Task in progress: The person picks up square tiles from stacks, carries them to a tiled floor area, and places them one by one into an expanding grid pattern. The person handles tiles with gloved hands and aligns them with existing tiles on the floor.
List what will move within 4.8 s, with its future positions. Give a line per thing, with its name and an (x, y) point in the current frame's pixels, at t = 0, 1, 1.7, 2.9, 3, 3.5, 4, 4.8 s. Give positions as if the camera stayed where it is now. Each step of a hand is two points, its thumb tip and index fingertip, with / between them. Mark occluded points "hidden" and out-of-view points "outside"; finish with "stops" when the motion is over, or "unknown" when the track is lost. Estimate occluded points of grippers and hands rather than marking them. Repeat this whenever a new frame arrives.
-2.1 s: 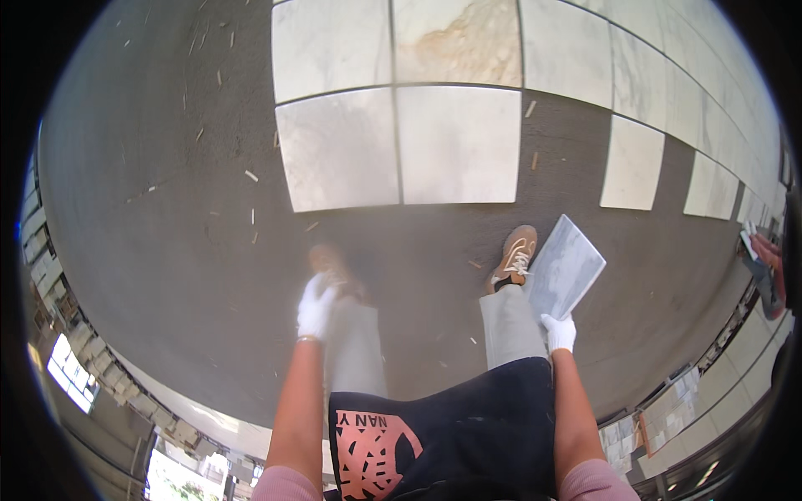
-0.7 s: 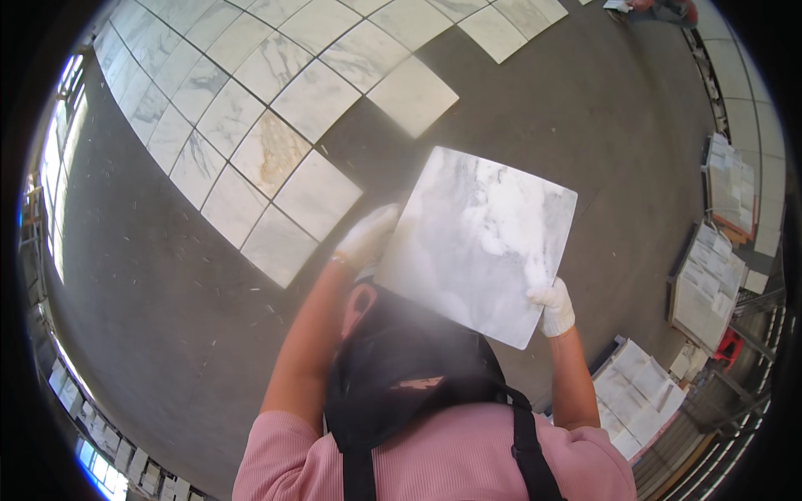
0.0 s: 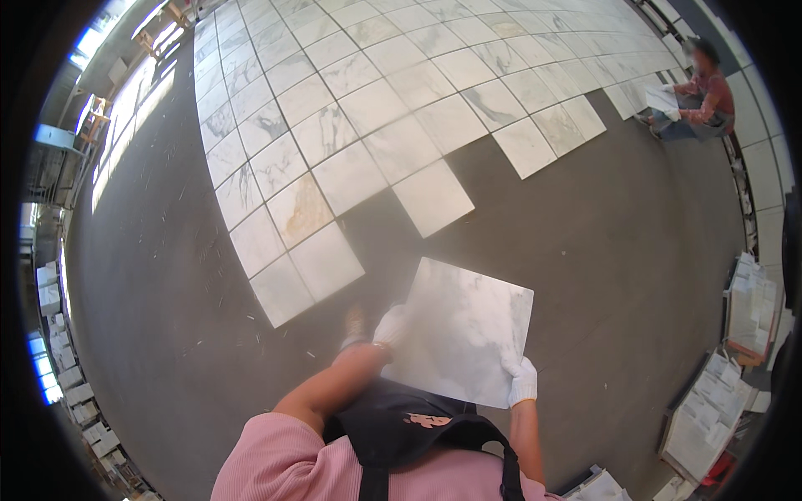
grey-veined marble tile: (459, 331) (510, 246) (517, 201) (482, 170) stops
left hand: (416, 315)/(415, 320) (466, 238)/(471, 249) (470, 216)/(477, 227) (455, 179)/(457, 189) (455, 179)/(456, 191) (461, 185)/(455, 193) (466, 199)/(462, 205) (471, 201)/(463, 206)
right hand: (505, 363)/(507, 353) (565, 252)/(564, 252) (552, 209)/(552, 207) (506, 168)/(505, 166) (505, 170)/(506, 168) (505, 174)/(507, 172) (505, 172)/(507, 169) (513, 182)/(515, 175)

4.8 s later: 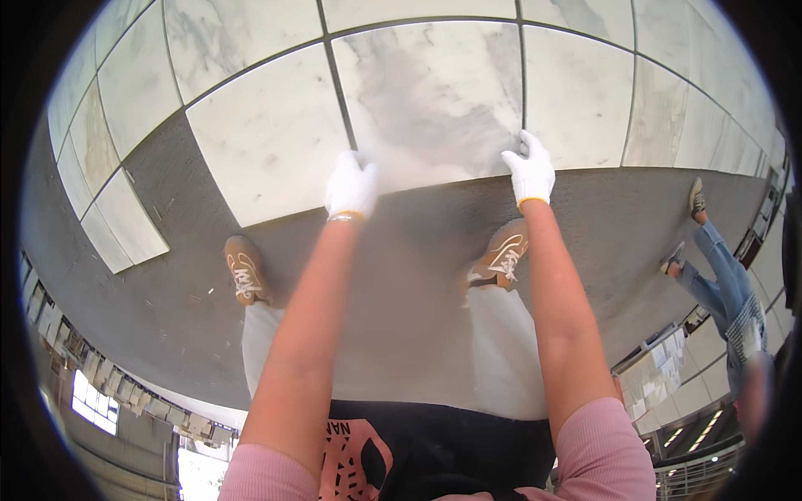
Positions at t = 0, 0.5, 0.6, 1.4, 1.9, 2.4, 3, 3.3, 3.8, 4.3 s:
left hand: (373, 165)/(357, 160) (303, 285)/(299, 269) (260, 329)/(258, 314) (112, 384)/(110, 365) (163, 430)/(160, 416) (216, 466)/(213, 453) (188, 447)/(181, 427) (182, 445)/(176, 426) (199, 472)/(189, 445) (180, 429)/(172, 413)
right hand: (507, 154)/(523, 134) (476, 298)/(482, 278) (459, 341)/(460, 321) (440, 494)/(441, 482) (428, 493)/(432, 476) (455, 479)/(456, 473) (405, 489)/(408, 476) (394, 487)/(396, 475) (382, 488)/(379, 482) (356, 471)/(359, 464)

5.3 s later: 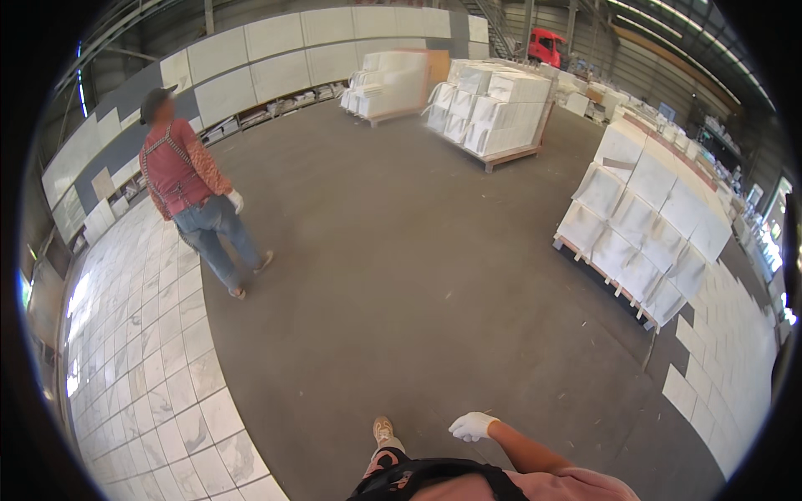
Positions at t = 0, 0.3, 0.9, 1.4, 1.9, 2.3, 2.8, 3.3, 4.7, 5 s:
left hand: outside (313, 440)/(310, 438) (350, 357)/(348, 356) (376, 293)/(377, 296) (394, 229)/(390, 238) (460, 266)/(462, 276) (406, 260)/(405, 264) (359, 235)/(359, 236) (313, 151)/(313, 153) (324, 152)/(323, 153)
right hand: (456, 436)/(451, 433) (493, 426)/(491, 423) (511, 381)/(510, 382) (491, 228)/(486, 229) (449, 175)/(444, 177) (451, 174)/(446, 177) (460, 179)/(455, 181) (466, 222)/(465, 228) (402, 171)/(404, 174) (398, 155)/(400, 158)

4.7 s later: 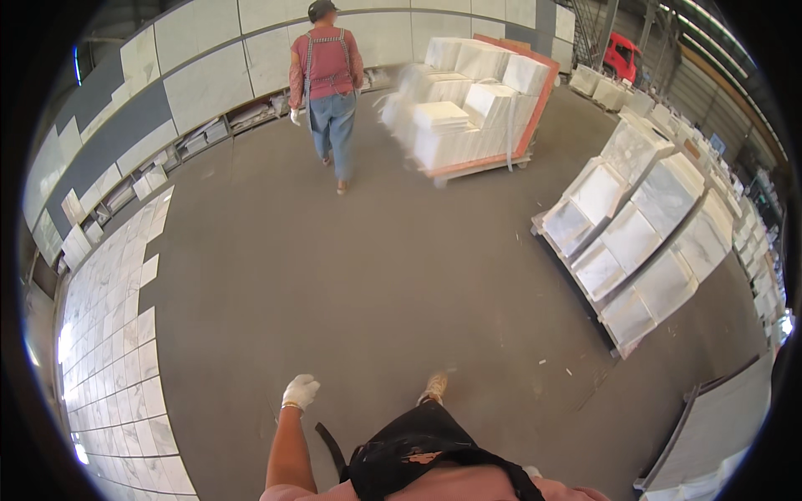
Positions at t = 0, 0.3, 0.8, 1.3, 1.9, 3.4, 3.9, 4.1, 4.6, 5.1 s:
left hand: (316, 396)/(316, 395) (342, 384)/(340, 385) (326, 342)/(323, 347) (354, 197)/(354, 199) (341, 216)/(339, 221) (378, 101)/(376, 104) (421, 57)/(423, 58) (430, 44)/(429, 46) stops
right hand: (510, 470)/(509, 472) (506, 398)/(507, 400) (484, 289)/(484, 285) (483, 303)/(485, 307) (456, 175)/(456, 176) (437, 138)/(443, 140) (440, 102)/(445, 105) (444, 75)/(448, 77) (448, 43)/(454, 52) (449, 47)/(451, 54)

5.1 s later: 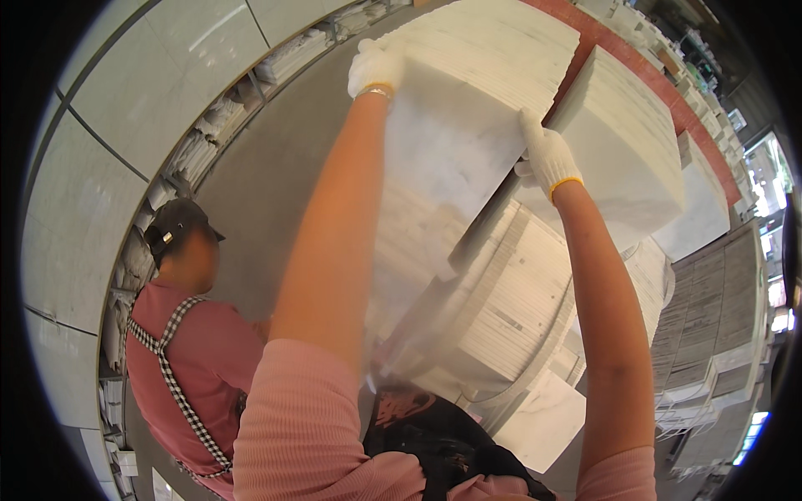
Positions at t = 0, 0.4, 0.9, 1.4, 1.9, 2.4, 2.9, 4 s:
white marble tile with grey smudges: (446, 143) (435, 150) (393, 209) (501, 339) (519, 430) (494, 456) (440, 452) (460, 492)
left hand: (397, 41)/(371, 49) (364, 54)/(353, 58) (278, 120)/(333, 125) (425, 287)/(425, 260) (502, 399)/(501, 378) (483, 428)/(478, 409) (440, 408)/(440, 402) (451, 471)/(437, 458)
right hand: (523, 118)/(523, 144) (500, 162)/(512, 158) (457, 234)/(458, 224) (553, 407)/(553, 375) (579, 461)/(572, 442) (562, 483)/(549, 469) outside/(482, 492) outside

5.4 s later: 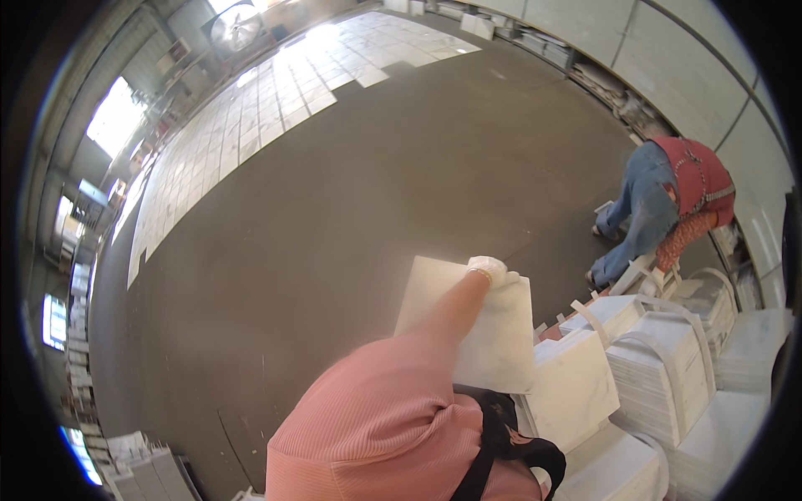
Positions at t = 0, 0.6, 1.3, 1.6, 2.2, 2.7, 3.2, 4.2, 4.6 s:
white marble tile with grey smudges: (470, 326) (420, 320) (396, 337) (389, 338) (398, 317) (395, 312) (392, 317) (404, 361) (415, 362)
white marble tile with faint veins: (570, 386) (570, 386) (570, 386) (573, 389) (562, 391) (563, 383) (559, 381) (614, 410) (623, 420)
left hand: (516, 275)/(499, 275) (440, 262)/(429, 270) (405, 277)/(394, 280) (417, 279)/(399, 280) (441, 267)/(425, 270) (438, 263)/(421, 264) (433, 265)/(415, 267) (429, 294)/(413, 298) (437, 293)/(422, 296)
right hand: (543, 415)/(544, 414) (550, 359)/(553, 358) (559, 428)/(562, 430) (542, 442)/(546, 447) (524, 424)/(523, 429) (514, 415)/(511, 410) (519, 411)/(517, 402) (606, 454)/(605, 446) (622, 461)/(621, 455)

